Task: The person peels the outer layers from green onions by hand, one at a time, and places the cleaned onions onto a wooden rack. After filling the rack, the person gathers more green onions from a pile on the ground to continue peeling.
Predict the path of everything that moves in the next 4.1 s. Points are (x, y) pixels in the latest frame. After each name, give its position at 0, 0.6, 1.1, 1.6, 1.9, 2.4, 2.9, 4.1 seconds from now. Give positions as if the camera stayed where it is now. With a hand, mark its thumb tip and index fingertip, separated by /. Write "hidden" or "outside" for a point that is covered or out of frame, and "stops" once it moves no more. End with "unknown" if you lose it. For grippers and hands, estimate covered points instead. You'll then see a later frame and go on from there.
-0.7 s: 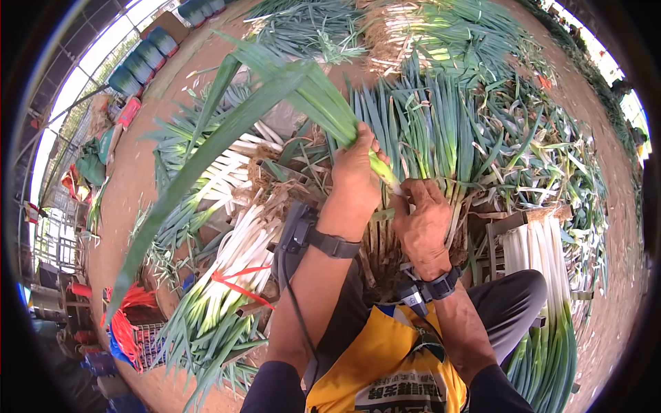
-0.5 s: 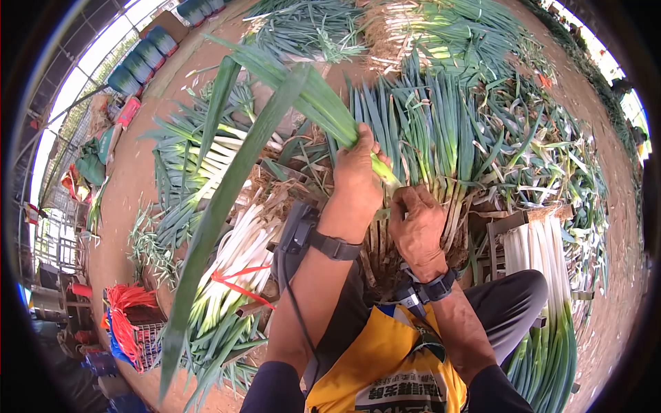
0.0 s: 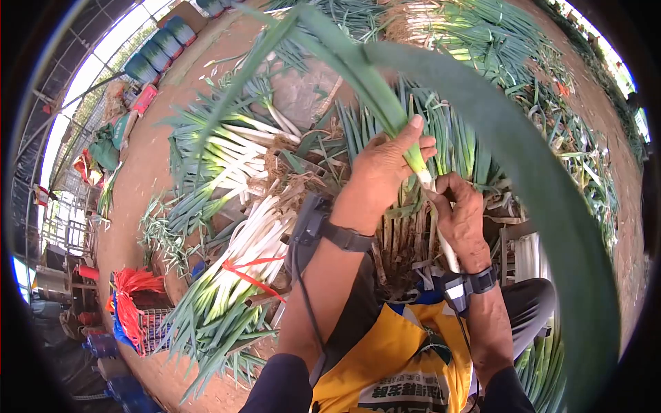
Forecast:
long green onion: (406, 142) (384, 138) (397, 145) (384, 141) (387, 144) (383, 142) (373, 139) (417, 146)
pale onion outer layer: hidden (414, 232) (408, 211) (410, 231) (398, 224) (389, 252) (411, 256) hidden
left hand: (413, 118)/(415, 130) (385, 111)/(400, 123) (403, 116)/(411, 130) (387, 108)/(393, 121) (391, 114)/(396, 126) (386, 114)/(394, 126) (372, 109)/(382, 122) (427, 144)/(404, 142)
right hand: (437, 195)/(439, 195) (423, 253)/(421, 248) (416, 220)/(416, 203) (421, 240)/(419, 233) (412, 227)/(403, 204) (413, 239)/(408, 206) (423, 251)/(422, 249) (324, 241)/(356, 220)

